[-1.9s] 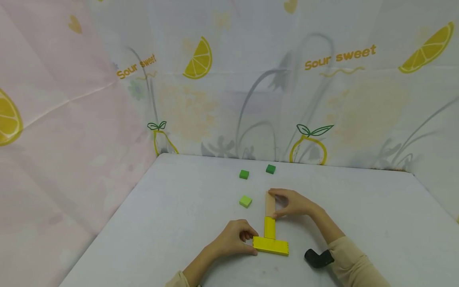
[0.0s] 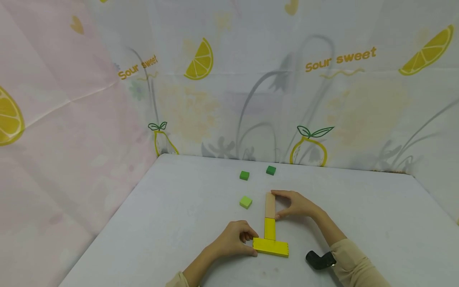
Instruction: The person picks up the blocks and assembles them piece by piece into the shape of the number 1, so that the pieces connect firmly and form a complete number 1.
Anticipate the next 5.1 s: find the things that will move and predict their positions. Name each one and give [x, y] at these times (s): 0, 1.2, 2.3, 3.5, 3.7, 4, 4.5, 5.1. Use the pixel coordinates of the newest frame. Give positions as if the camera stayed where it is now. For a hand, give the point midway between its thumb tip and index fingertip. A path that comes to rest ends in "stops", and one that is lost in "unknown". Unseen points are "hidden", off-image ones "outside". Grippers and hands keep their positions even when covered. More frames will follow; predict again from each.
right hand: [269, 205] [256, 206] [258, 206] [264, 207] [264, 207] [264, 207] [264, 206] [267, 201]

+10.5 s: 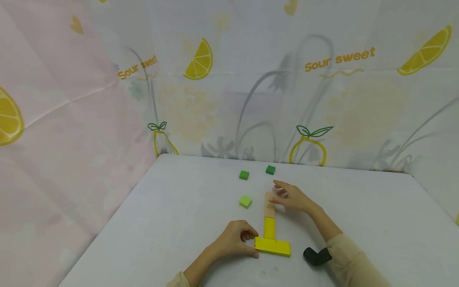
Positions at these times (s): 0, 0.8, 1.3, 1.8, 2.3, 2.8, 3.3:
right hand: [268, 191] [271, 173] [269, 170] [267, 169] [269, 172] [271, 174] [271, 176]

